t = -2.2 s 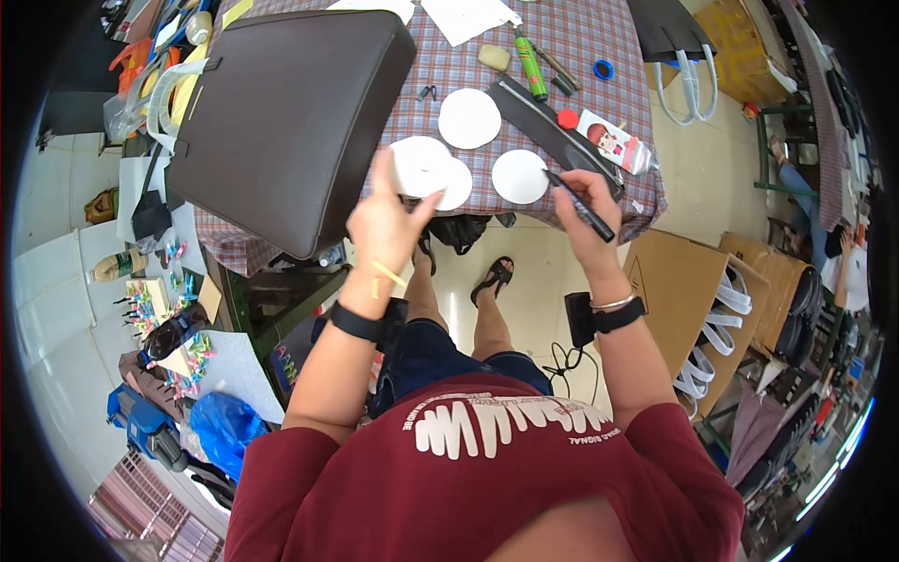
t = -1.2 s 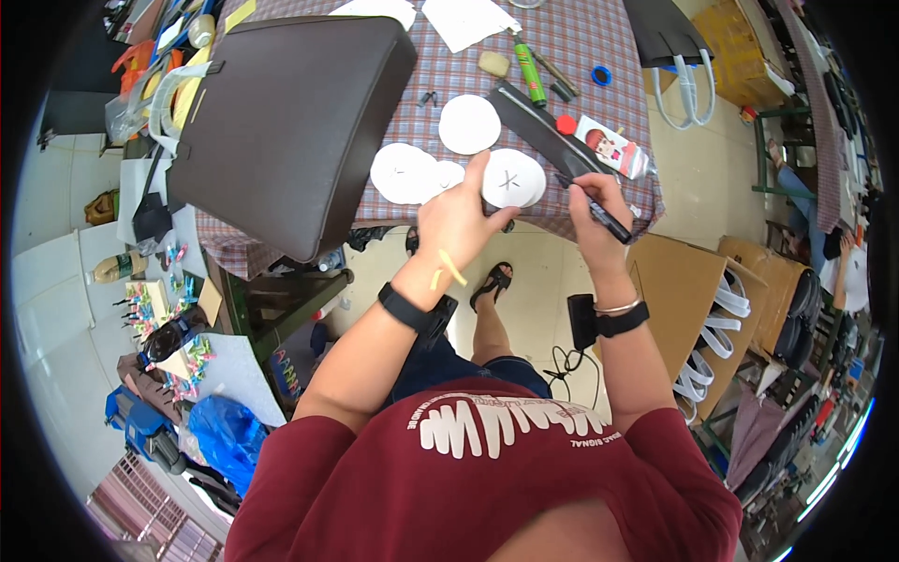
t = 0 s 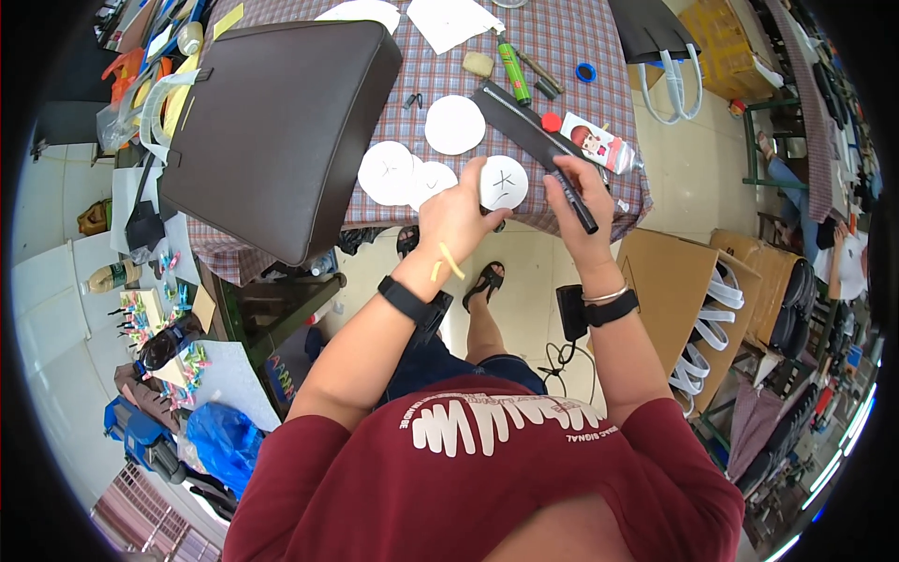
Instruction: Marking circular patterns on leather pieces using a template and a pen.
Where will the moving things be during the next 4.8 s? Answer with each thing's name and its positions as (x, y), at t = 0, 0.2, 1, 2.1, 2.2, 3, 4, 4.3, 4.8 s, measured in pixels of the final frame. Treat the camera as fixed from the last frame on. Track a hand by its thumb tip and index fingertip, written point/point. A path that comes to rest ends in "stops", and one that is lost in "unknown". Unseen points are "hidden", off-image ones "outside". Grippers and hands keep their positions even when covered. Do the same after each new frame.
black marker pen: (573, 200) (557, 211) (428, 193) (486, 202) (484, 202) (493, 208) (478, 206) (482, 203) (499, 206)
white disc with cross mark: (501, 183) (492, 190) (542, 162) stops
thin stack of marked white discs: (389, 173) (389, 173) (380, 172) (521, 165) stops
left hand: (503, 214)/(480, 160) (496, 225)/(465, 164) (380, 210)/(363, 185) (447, 220)/(417, 174) (447, 220)/(417, 174) (456, 224)/(422, 190) unknown
right hand: (551, 178)/(561, 168) (526, 192)/(536, 178) (423, 190)/(418, 171) (461, 197)/(466, 186) (460, 195)/(465, 186) (465, 200)/(477, 189) (453, 203)/(463, 191) (456, 198)/(466, 188) (468, 198)/(479, 189)

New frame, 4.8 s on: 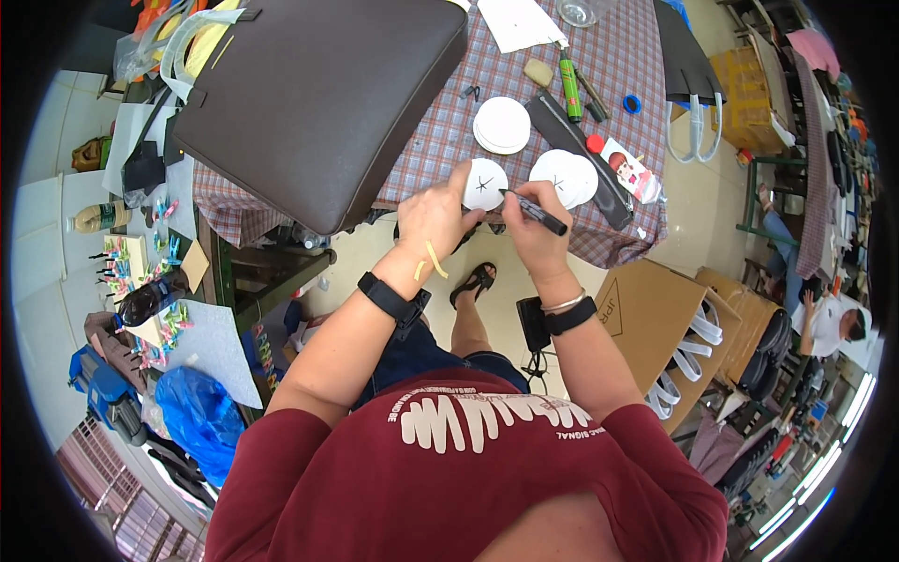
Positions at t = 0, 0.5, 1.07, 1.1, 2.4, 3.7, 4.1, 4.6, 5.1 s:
black marker pen: (535, 212) (623, 252) (642, 207) (637, 206) (676, 240) (606, 238) (635, 121) (600, 68) (606, 81)
thick stack of white discs: (501, 125) (501, 125) (501, 125) (501, 125) (501, 125) (501, 125) (499, 132) (497, 138) (473, 131)
white disc with pen marks: (483, 184) (551, 174) hidden hidden hidden hidden hidden hidden hidden
left hand: (479, 214)/(465, 163) (548, 208)/(531, 132) (522, 100)/(547, 140) (521, 101)/(551, 144) (581, 246)/(630, 188) (545, 246)/(543, 222) (536, 140)/(546, 95) (495, 133)/(495, 107) (477, 138)/(463, 109)
right hand: (506, 198)/(519, 192) (610, 220)/(619, 203) (590, 186)/(593, 179) (583, 186)/(587, 183) (622, 227)/(605, 224) (601, 257)/(615, 257) (627, 160)/(621, 155) (603, 133)/(610, 111) (570, 186)/(589, 169)

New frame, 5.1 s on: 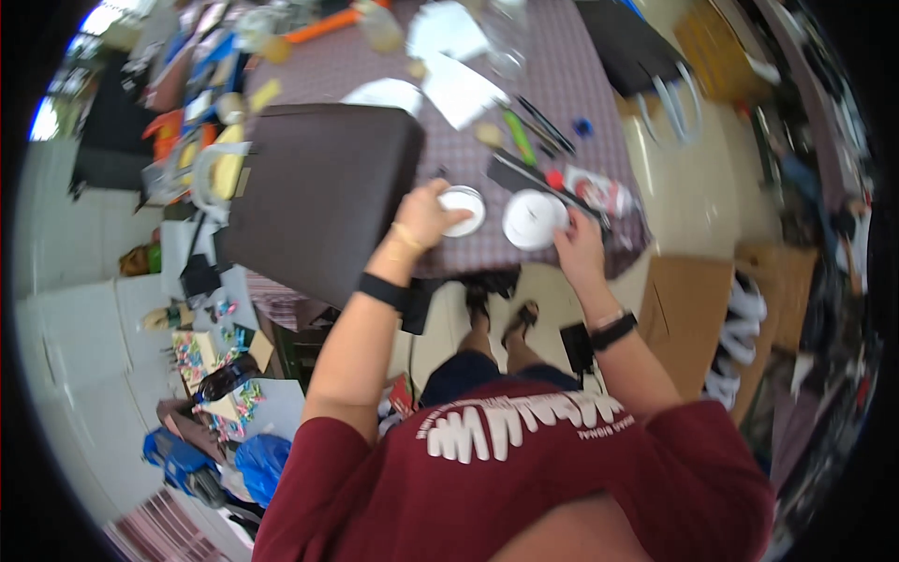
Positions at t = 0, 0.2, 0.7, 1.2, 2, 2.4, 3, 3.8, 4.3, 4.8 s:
thick stack of white discs: (461, 211) (513, 235) (504, 233) (504, 225) (492, 236) (499, 281) (541, 352) (451, 290) (424, 311) (422, 265)
thin stack of marked white discs: (534, 221) (541, 219) hidden hidden hidden hidden hidden (565, 272) (460, 286) (486, 242)
left hand: (465, 215)/(450, 194) (515, 247)/(510, 223) (507, 254)/(499, 214) (507, 238)/(497, 209) (500, 252)/(488, 216) (516, 304)/(488, 242) (549, 364)/(542, 318) (430, 290)/(450, 251) (387, 298)/(427, 265) (401, 260)/(422, 236)
right hand: (556, 231)/(570, 211) (559, 230)/(579, 214) (517, 235)/(514, 212) (515, 237)/(523, 200) (510, 253)/(516, 195) (553, 281)/(530, 242) (587, 353)/(577, 326) (599, 220)/(585, 222) (489, 249)/(487, 250) (510, 229)/(498, 223)

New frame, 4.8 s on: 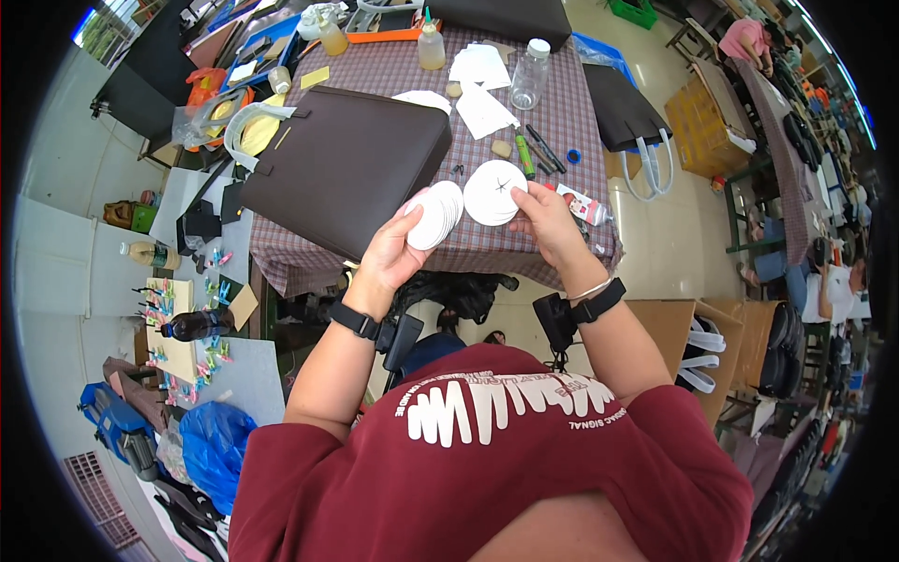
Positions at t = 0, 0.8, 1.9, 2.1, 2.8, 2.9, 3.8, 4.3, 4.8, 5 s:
thick stack of white discs: (434, 215) (457, 203) (443, 187) (438, 186) (437, 195) (438, 194) (420, 169) (403, 180) (406, 198) (408, 202)
thin stack of marked white discs: (496, 192) (472, 181) hidden hidden hidden hidden hidden hidden hidden hidden
left hand: (420, 204)/(436, 194) (441, 189)/(456, 185) (426, 159)/(446, 164) (424, 159)/(439, 161) (420, 169)/(433, 173) (421, 169)/(431, 177) (408, 149)/(425, 151) (397, 166)/(418, 159) (400, 183)/(426, 176) (398, 177)/(426, 172)
right hand: (513, 190)/(502, 190) (482, 187)/(466, 175) (461, 185)/(459, 161) (451, 183)/(451, 158) (443, 190)/(444, 166) (447, 182)/(449, 158) (422, 186)/(424, 142) (404, 210)/(395, 137) (402, 234)/(378, 159) (398, 233)/(375, 164)

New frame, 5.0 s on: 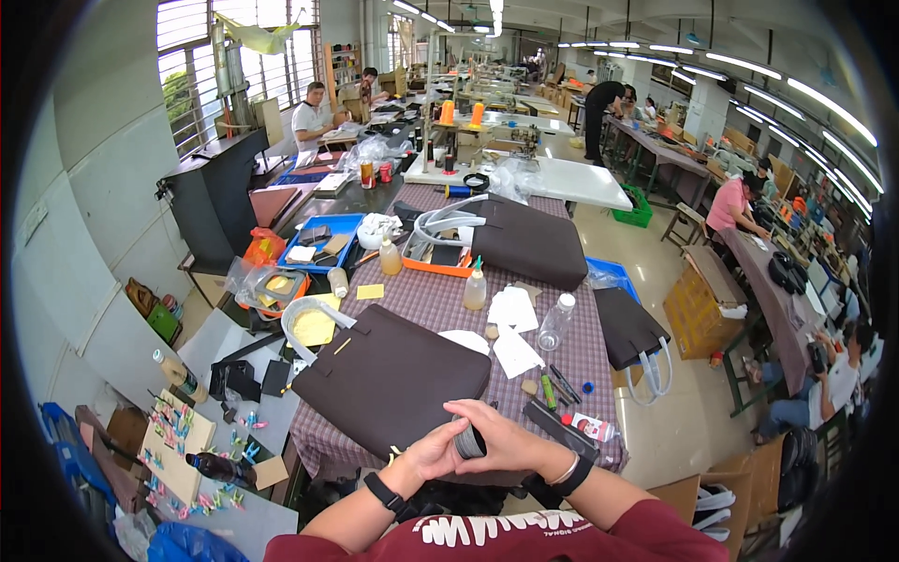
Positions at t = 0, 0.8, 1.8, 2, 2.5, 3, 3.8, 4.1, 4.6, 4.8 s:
thick stack of white discs: (468, 440) (472, 439) (475, 437) (440, 383) (435, 362) (442, 359) (444, 391) (439, 394) (444, 395) (450, 401)
left hand: (460, 420)/(479, 416) (479, 427)/(482, 406) (488, 436)/(471, 392) (434, 363)/(441, 357) (433, 343)/(433, 344) (457, 364)/(416, 329) (442, 384)/(439, 366) (441, 387)/(437, 368) (441, 392)/(438, 372) (449, 396)/(443, 377)
right hand: (460, 462)/(449, 411) (463, 467)/(456, 420) (466, 469)/(463, 409) (466, 424)/(477, 363) (445, 386)/(453, 347) (448, 382)/(460, 353) (457, 406)/(451, 379) (454, 409)/(451, 381) (456, 404)/(456, 376) (460, 406)/(462, 374)

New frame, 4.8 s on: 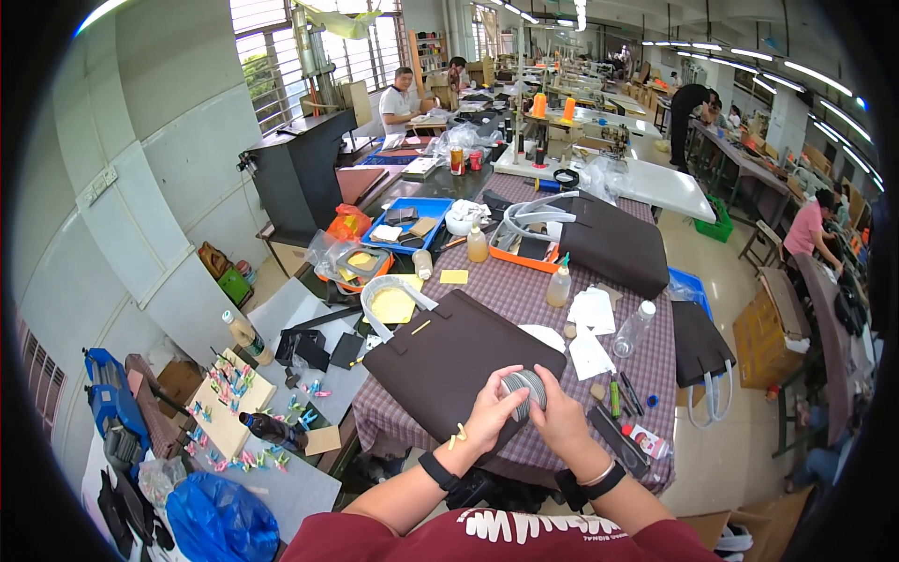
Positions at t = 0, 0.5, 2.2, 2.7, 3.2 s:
thick stack of white discs: (524, 393) (500, 404) (505, 407) (474, 392) (456, 367)
left hand: (524, 388)/(520, 368) (503, 391)/(504, 376) (498, 387)/(506, 383) (463, 370)/(473, 369) (436, 344)/(458, 349)
right hand: (533, 400)/(541, 368) (546, 401)/(553, 371) (512, 420)/(514, 384) outside (572, 416)/(574, 406)

